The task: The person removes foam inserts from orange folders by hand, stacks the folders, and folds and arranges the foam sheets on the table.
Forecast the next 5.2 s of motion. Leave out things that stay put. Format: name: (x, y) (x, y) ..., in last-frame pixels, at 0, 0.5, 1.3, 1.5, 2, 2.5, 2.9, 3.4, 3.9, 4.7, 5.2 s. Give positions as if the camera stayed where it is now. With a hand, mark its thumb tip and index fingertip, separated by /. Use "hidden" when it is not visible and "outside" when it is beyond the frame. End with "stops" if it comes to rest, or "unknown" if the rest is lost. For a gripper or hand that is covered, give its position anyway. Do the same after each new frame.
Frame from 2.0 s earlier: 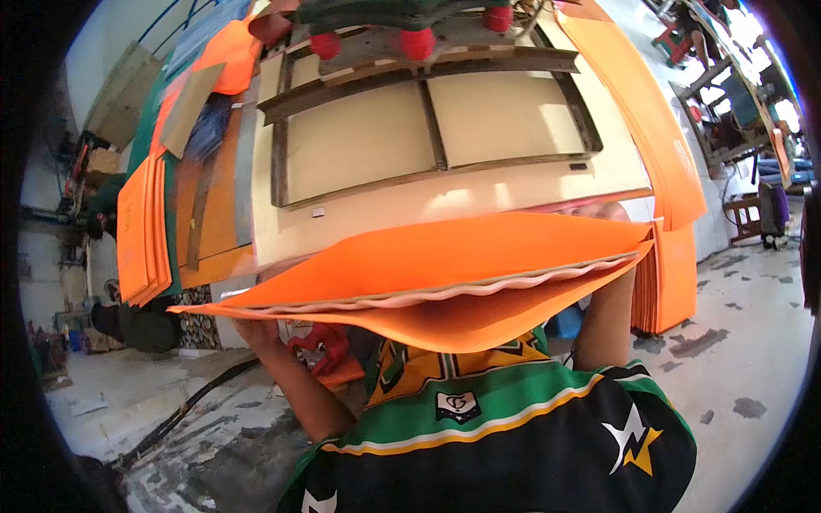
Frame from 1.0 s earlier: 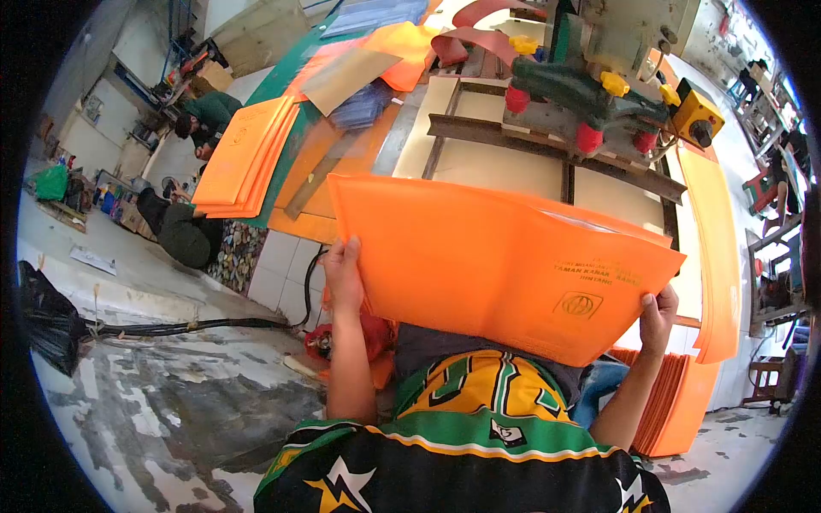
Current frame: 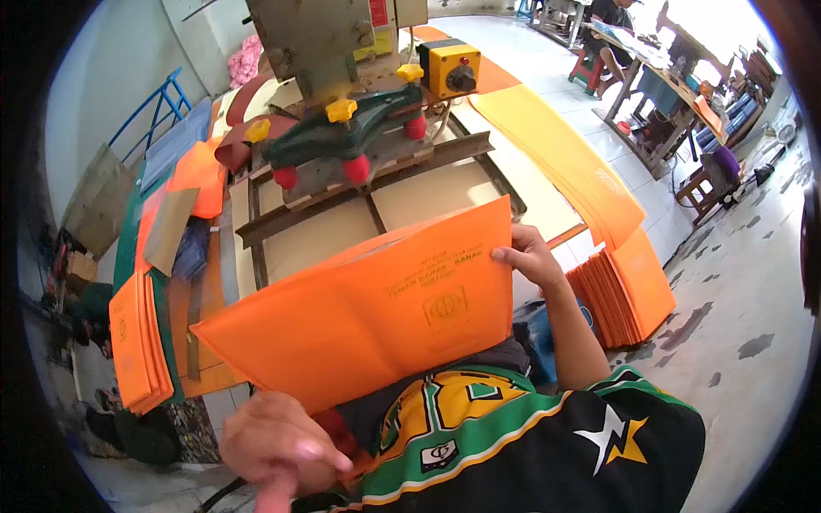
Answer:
left hand: outside/(319, 455) outside outside outside/(306, 468) (228, 369)/(220, 363) (223, 348)/(233, 350) (220, 354)/(234, 361) (216, 354)/(230, 365) (219, 352)/(228, 356) stops

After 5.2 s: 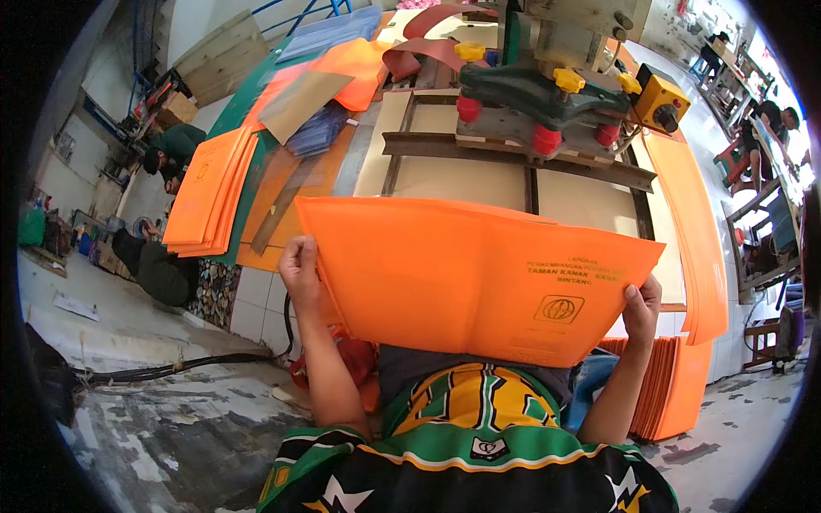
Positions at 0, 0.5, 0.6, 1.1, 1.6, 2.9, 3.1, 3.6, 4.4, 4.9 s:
orange printed folder cover: (477, 282) (476, 285) (478, 284) (485, 283) (498, 281) (507, 281) (512, 282) (518, 296) (523, 307) (516, 317)
white foam sheet with cardboard backing: hidden hidden hidden hidden hidden hidden hidden (584, 255) (584, 285) (577, 285)
left hand: (308, 240)/(315, 248) (308, 240)/(315, 249) (307, 240)/(314, 249) (306, 241)/(313, 248) (306, 242)/(312, 250) (280, 231)/(280, 222) (422, 239)/(409, 207) (515, 272)/(525, 243) (490, 308)/(503, 302) (488, 329)/(497, 326)
right hand: (633, 286)/(621, 274) (634, 287)/(621, 273) (634, 285)/(621, 271) (632, 284)/(621, 271) (631, 286)/(622, 271) (642, 284)/(647, 249) (644, 277)/(656, 241) (643, 291)/(658, 259) (638, 323)/(642, 318) (697, 264)/(666, 254)

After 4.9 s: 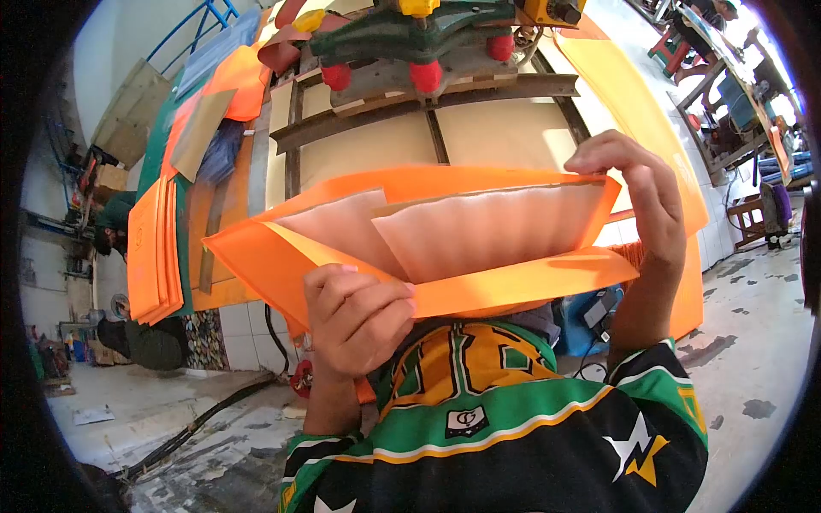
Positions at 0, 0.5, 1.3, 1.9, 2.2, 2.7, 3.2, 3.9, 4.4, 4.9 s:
orange printed folder cover: (417, 292) (441, 295) (440, 289) (446, 262) (452, 251) (461, 252) (428, 279) (411, 292) (392, 309) (389, 339)
white foam sheet with cardboard backing: (488, 231) (498, 233) (474, 224) (578, 77) (646, 74) (667, 129) (616, 129) stops
white foam sheet with cardboard backing: (336, 226) (352, 232) (328, 221) (368, 222) (371, 223) (373, 221) (357, 238) (348, 252) (349, 263) (356, 298)
left hand: (407, 307)/(407, 304) (419, 311)/(412, 310) (416, 304)/(405, 303) (414, 298)/(405, 292) (415, 297)/(406, 290) (417, 299)/(409, 295) (421, 330)/(409, 324) (425, 342)/(423, 338) (281, 311)/(238, 302) (204, 287)/(208, 274)
right hand: (642, 166)/(597, 162) (546, 198)/(544, 182) (551, 192)/(557, 170) (730, 28)/(724, 50) (732, 135)/(719, 122) (691, 185)/(686, 182) (677, 189)/(673, 201) (425, 233)/(391, 200) (390, 239)/(387, 221) (423, 290)/(415, 271)

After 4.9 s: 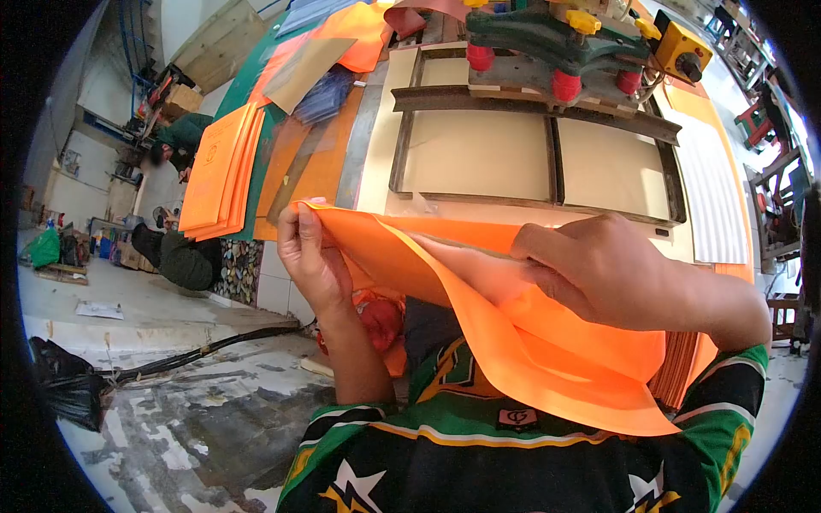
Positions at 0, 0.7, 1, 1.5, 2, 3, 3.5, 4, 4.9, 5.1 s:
orange printed folder cover: (494, 314) (504, 319) (514, 314) (515, 315) (516, 278) (529, 324) (532, 341) (540, 343) (534, 332) (535, 333)
white foam sheet with cardboard backing: (477, 267) (490, 265) (498, 265) (503, 276) (548, 243) (524, 289) (512, 303) (527, 300) (516, 299) (517, 299)
left hand: (297, 213)/(305, 202) (302, 210)/(316, 202) (305, 214)/(317, 206) (308, 218)/(322, 208) (354, 245)/(369, 249) (356, 266)/(365, 281) (455, 285)/(465, 297) (471, 302)/(479, 292) (471, 324)/(469, 330) (470, 333)/(466, 338)
right hand: (543, 276)/(542, 256) (556, 273)/(559, 254) (555, 282)/(560, 269) (546, 305)/(547, 291) (583, 276)/(568, 281) (564, 317)/(550, 301) (559, 340)/(553, 313) (496, 269)/(488, 243) (472, 226)/(475, 219) (471, 216)/(477, 212)

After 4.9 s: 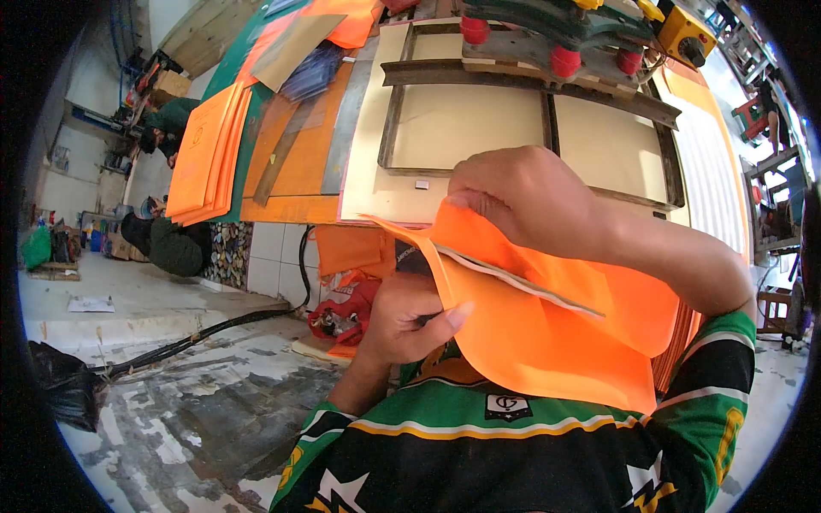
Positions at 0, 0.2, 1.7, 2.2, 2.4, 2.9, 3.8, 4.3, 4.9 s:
orange printed folder cover: (532, 314) (533, 315) (520, 321) (524, 313) (526, 313) (520, 309) (522, 307) (558, 299) (540, 303)
white foam sheet with cardboard backing: (513, 278) (514, 279) (506, 293) (504, 282) (506, 284) (505, 288) (482, 260) (509, 246) (540, 244)
left hand: (465, 305)/(463, 312) (465, 315)/(459, 320) (431, 267)/(443, 290) (436, 278)/(440, 307) (439, 284)/(439, 313) (444, 293)/(439, 318) (442, 254)/(450, 280) (423, 253)/(436, 271) (392, 219)/(360, 193)
right hand: (466, 201)/(469, 194) (466, 190)/(472, 186) (437, 248)/(444, 235) (436, 209)/(448, 204) (435, 202)/(448, 198) (435, 195)/(444, 190) (533, 292)/(524, 265) (579, 270)/(573, 255) (581, 260)/(589, 255)

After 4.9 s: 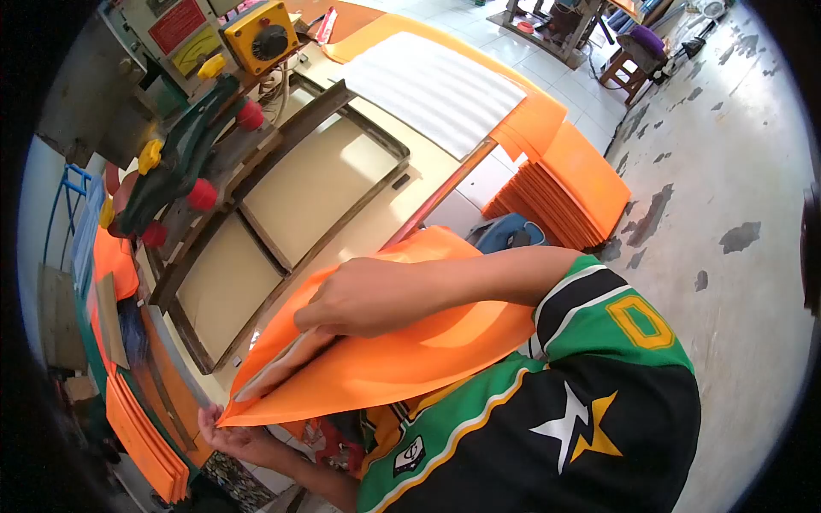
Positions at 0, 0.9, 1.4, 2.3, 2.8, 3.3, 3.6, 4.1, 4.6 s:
orange printed folder cover: (385, 349) (355, 380) (298, 442) (280, 477) (263, 435) (291, 421) (307, 422) (292, 415) (270, 426)
white foam sheet with cardboard backing: (285, 362) (302, 277) (368, 111) (373, 93) (375, 96) (373, 99) (371, 102) stops
left hand: (231, 412)/(206, 411) (230, 429)/(230, 420) outside (247, 509)/(254, 512) (235, 469)/(233, 465) (304, 449)/(303, 450) (342, 443)/(343, 447) (310, 438)/(310, 440) (245, 447)/(243, 440)
right hand: (331, 330)/(332, 321) (368, 201)/(360, 186) (506, 61)/(487, 47) (502, 67)/(479, 56) (502, 70)/(486, 61) (503, 76)/(483, 67) (501, 77)/(484, 67) (505, 82)/(488, 72) (506, 85)/(489, 74)

